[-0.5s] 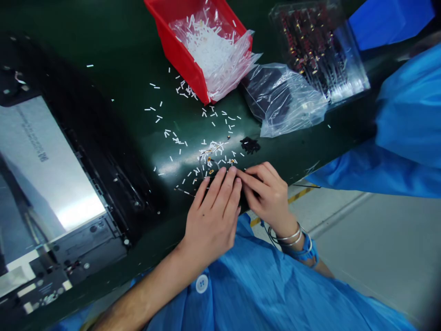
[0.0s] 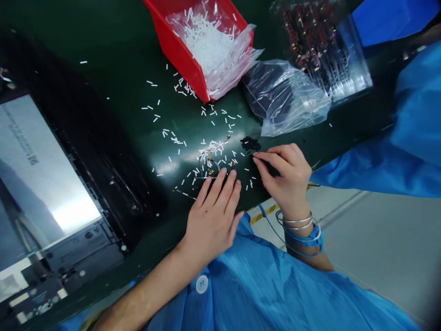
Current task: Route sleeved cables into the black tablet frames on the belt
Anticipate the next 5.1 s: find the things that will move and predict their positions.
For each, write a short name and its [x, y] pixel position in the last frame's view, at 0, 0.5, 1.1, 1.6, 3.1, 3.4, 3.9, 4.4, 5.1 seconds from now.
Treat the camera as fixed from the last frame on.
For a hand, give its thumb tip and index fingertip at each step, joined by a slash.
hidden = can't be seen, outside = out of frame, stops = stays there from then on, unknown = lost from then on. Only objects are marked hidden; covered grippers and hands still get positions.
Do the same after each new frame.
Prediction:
left hand: [243, 209]/[241, 182] [242, 210]/[240, 182] [240, 208]/[238, 182] [239, 208]/[238, 182] [234, 207]/[233, 181] [238, 212]/[237, 189] [237, 212]/[236, 189] [234, 210]/[233, 186] [235, 212]/[235, 192]
right hand: [256, 157]/[251, 157] [247, 163]/[250, 168] [258, 162]/[250, 157] [246, 165]/[243, 167] [259, 165]/[251, 162] [252, 157]/[252, 156] [252, 160]/[248, 161] [232, 171]/[219, 172] [244, 166]/[237, 167]

